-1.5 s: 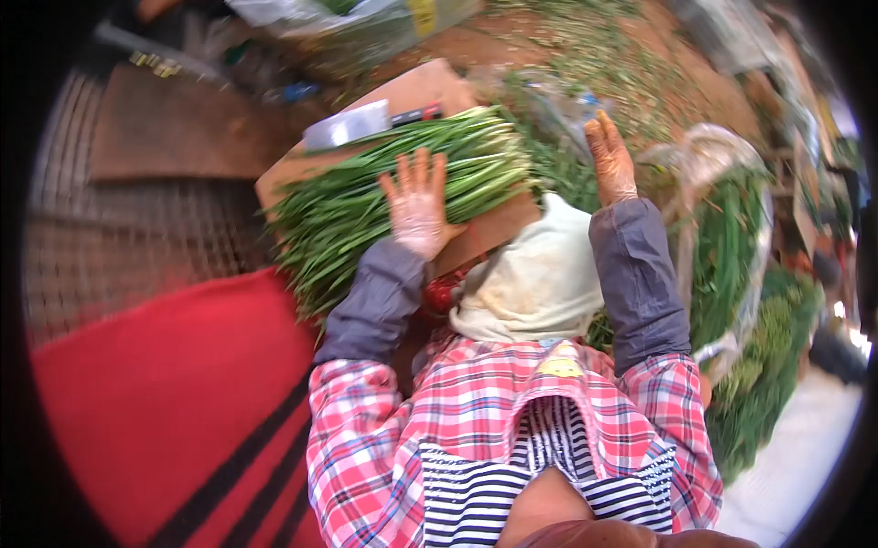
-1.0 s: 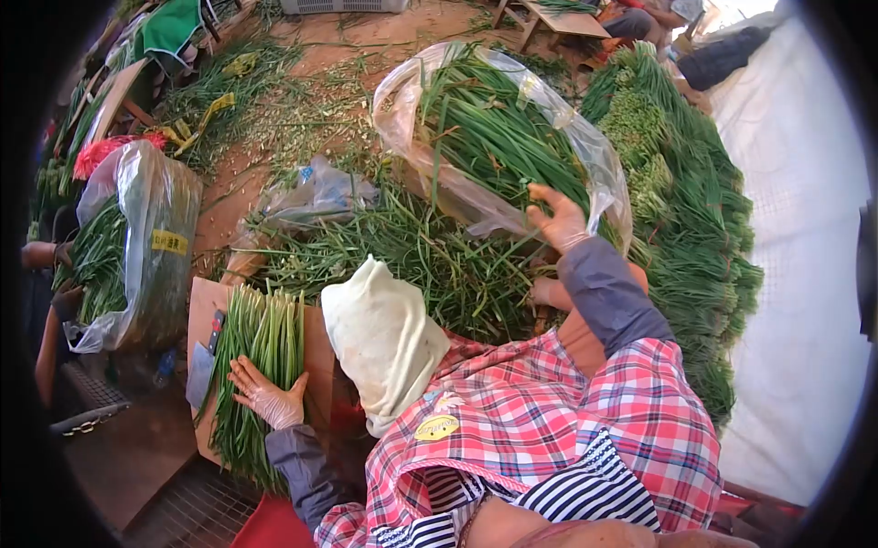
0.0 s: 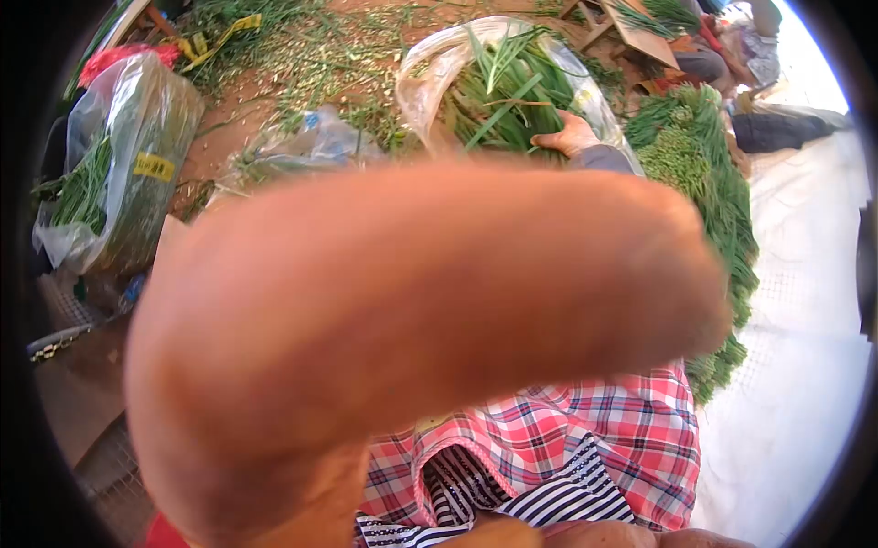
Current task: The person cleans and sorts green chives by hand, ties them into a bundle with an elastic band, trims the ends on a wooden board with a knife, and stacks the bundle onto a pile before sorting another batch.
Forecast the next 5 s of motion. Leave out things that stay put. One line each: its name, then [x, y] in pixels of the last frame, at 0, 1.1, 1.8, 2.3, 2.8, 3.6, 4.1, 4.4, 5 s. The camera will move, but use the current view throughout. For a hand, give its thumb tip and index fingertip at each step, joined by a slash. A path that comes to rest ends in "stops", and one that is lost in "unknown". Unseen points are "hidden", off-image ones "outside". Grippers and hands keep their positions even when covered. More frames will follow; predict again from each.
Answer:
small handful of green chives: [510, 107] [523, 122] [474, 236] [381, 272] [453, 282] [433, 329] [353, 352] [354, 349] [360, 366]
left hand: [617, 466]/[681, 196] [460, 527]/[520, 419] [475, 203]/[471, 187] [307, 249]/[322, 182] [460, 267]/[472, 230] [416, 436]/[412, 388] [337, 428]/[329, 389] [330, 421]/[322, 384] [337, 438]/[333, 393]
right hand: [532, 142]/[541, 110] [538, 150]/[560, 121] [484, 279]/[507, 209] [588, 221]/[587, 208] [460, 347]/[447, 293] [514, 198]/[485, 189] [456, 274]/[459, 230] [417, 310]/[415, 259] [463, 235]/[459, 226]

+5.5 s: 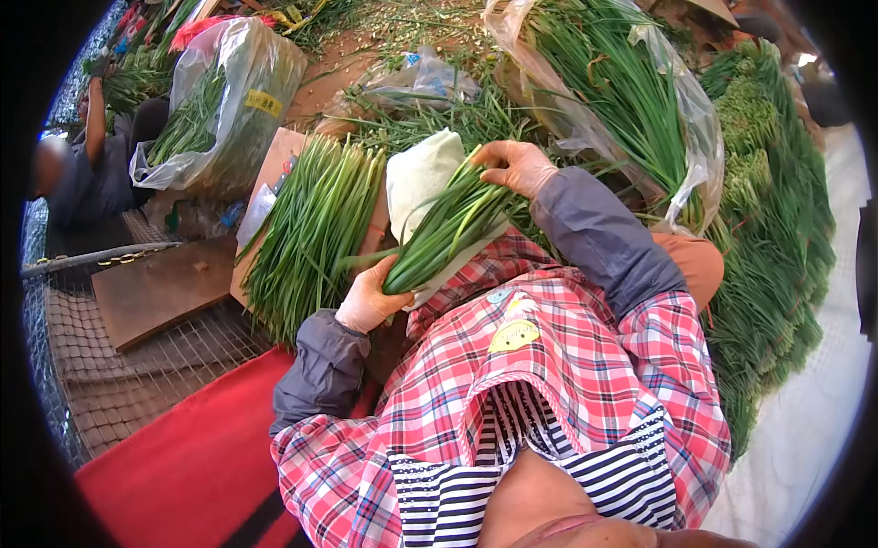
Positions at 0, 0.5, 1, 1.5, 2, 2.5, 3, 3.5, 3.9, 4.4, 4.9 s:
left hand: [412, 294]/[411, 257] [411, 301]/[408, 262] [417, 308]/[411, 262] [396, 317]/[372, 245] [410, 291]/[399, 249] [416, 302]/[409, 260] [410, 284]/[417, 275] [411, 279]/[413, 268] [418, 280]/[418, 266] [417, 277]/[417, 260] [416, 285]/[413, 258]
right hand: [486, 182]/[480, 160] [614, 192]/[613, 182] [517, 163]/[507, 155] [506, 194]/[496, 189] [508, 187]/[484, 163] [570, 138]/[569, 130] [507, 185]/[508, 179] [525, 153]/[522, 138] [498, 133]/[501, 132] [476, 166]/[483, 171] [503, 192]/[510, 190]

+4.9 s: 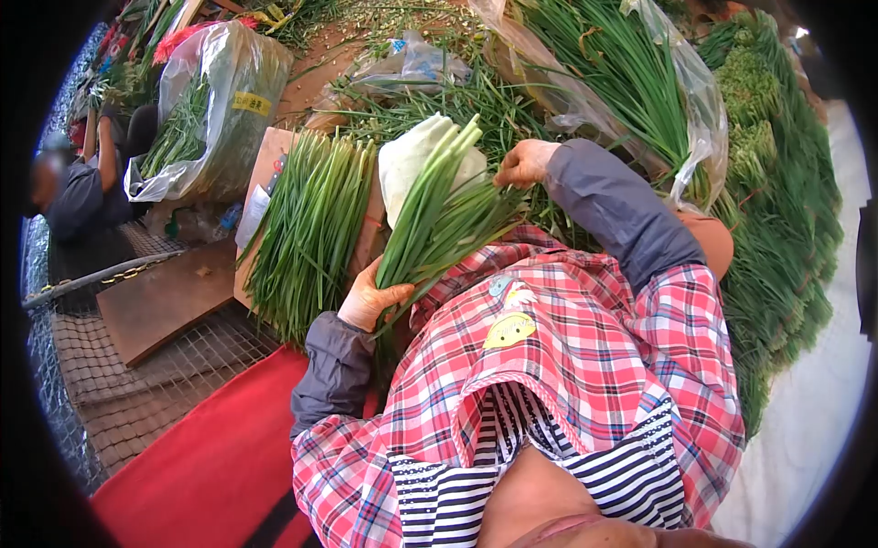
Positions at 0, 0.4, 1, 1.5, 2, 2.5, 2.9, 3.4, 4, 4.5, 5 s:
small handful of green chives: [436, 222] [445, 216] [446, 222] [439, 218] [439, 215] [411, 230] [427, 222] [414, 209] [433, 198] [424, 211] [454, 203]
left hand: [411, 287]/[407, 259] [411, 278]/[406, 249] [411, 280]/[410, 260] [413, 278]/[414, 263] [409, 279]/[413, 264] [381, 287]/[387, 277] [411, 290]/[418, 285] [397, 281]/[402, 298] [418, 270]/[425, 269] [411, 282]/[413, 278] [422, 281]/[409, 233]
right hand: [497, 184]/[505, 181] [524, 181]/[521, 173] [500, 194]/[492, 184] [513, 166]/[512, 164] [513, 137]/[503, 136] [602, 135]/[599, 119] [500, 225]/[495, 214] [556, 191]/[556, 180] [500, 147]/[490, 154] [512, 182]/[506, 171] [499, 143]/[484, 135]

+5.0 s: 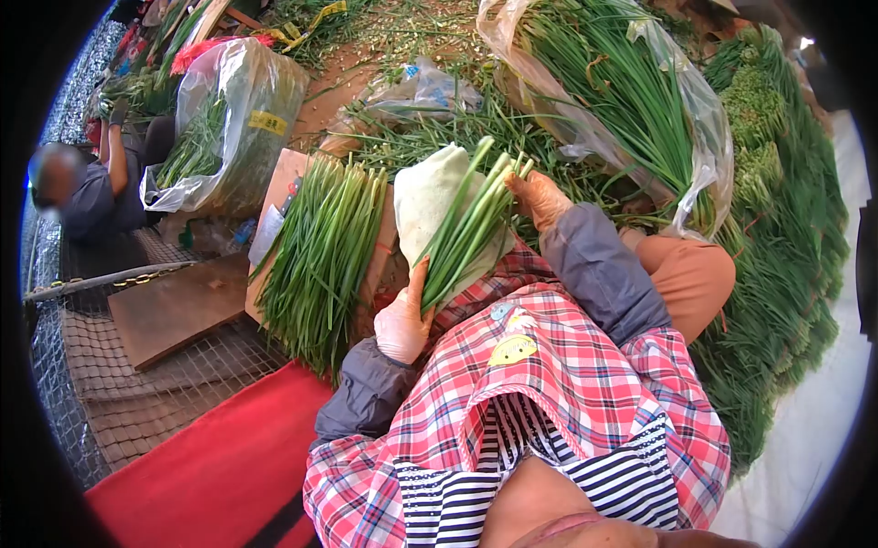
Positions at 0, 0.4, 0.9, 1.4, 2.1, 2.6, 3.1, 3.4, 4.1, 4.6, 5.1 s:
small handful of green chives: [464, 233] [473, 239] [542, 220] [679, 139] [456, 202] [463, 175] [460, 197] [483, 199] [475, 221] [488, 110] [259, 16]
left hand: [432, 306]/[421, 260] [442, 325]/[450, 273] [440, 304]/[438, 279] [464, 128]/[471, 87] [469, 220]/[487, 162] [479, 200]/[501, 154] [481, 234]/[481, 208] [496, 229]/[490, 201] [500, 244]/[504, 212] [467, 271]/[478, 248] [317, 308]/[315, 295]
right hand: [507, 177]/[494, 167] [493, 164]/[491, 165] [674, 90]/[644, 67] unknown

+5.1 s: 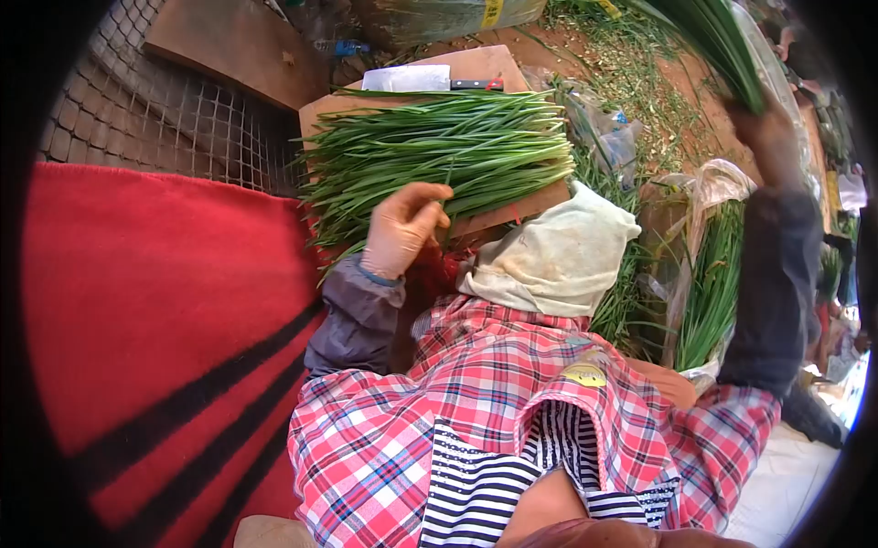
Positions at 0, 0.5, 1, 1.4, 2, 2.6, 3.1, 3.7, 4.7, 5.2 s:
small handful of green chives: [707, 34] [471, 128] hidden hidden hidden hidden hidden hidden hidden hidden
left hand: [439, 208]/[448, 197] [495, 146]/[507, 102] [474, 147]/[486, 120] [515, 125]/[533, 97] [517, 175]/[537, 124] [527, 181]/[539, 126] [523, 190]/[539, 127] [526, 193]/[533, 127] [518, 208]/[523, 126] [517, 205]/[523, 132]
right hand: [726, 97]/[734, 82] [553, 131]/[533, 109] [582, 183]/[573, 171] [551, 193]/[546, 183] [601, 176]/[597, 163] [579, 182]/[575, 168] [565, 187]/[565, 181] [624, 234]/[621, 230] [576, 179]/[575, 183] [547, 235]/[540, 222]

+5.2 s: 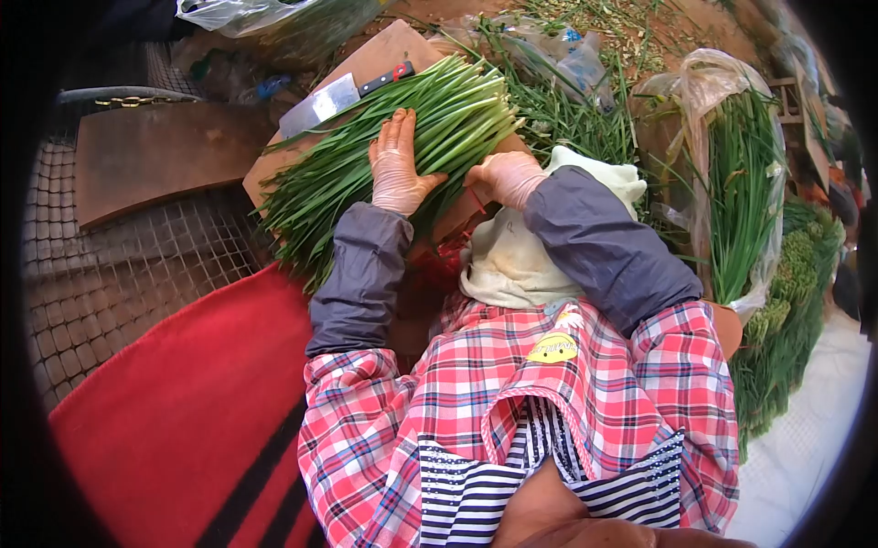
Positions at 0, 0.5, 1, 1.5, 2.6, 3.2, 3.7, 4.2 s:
large bundle of green chives: [384, 158] [384, 158] [376, 156] [369, 163] [367, 203] [372, 199] [378, 197] [371, 204]
red elastic band: [479, 200] [456, 180] hidden hidden [446, 156] [450, 166] [456, 174] [454, 162]
left hand: [443, 180]/[412, 112] [434, 182]/[406, 113] [422, 176]/[403, 111] [390, 98]/[387, 68] [415, 124]/[411, 117] [401, 126]/[388, 128] [403, 124]/[400, 121] [409, 125]/[403, 125]
right hand: [486, 192]/[476, 182] [470, 195]/[469, 190] [471, 154]/[473, 150] [443, 136]/[437, 128] [454, 163]/[445, 153] [448, 161]/[441, 150] [450, 163]/[445, 153] [456, 157]/[451, 153]

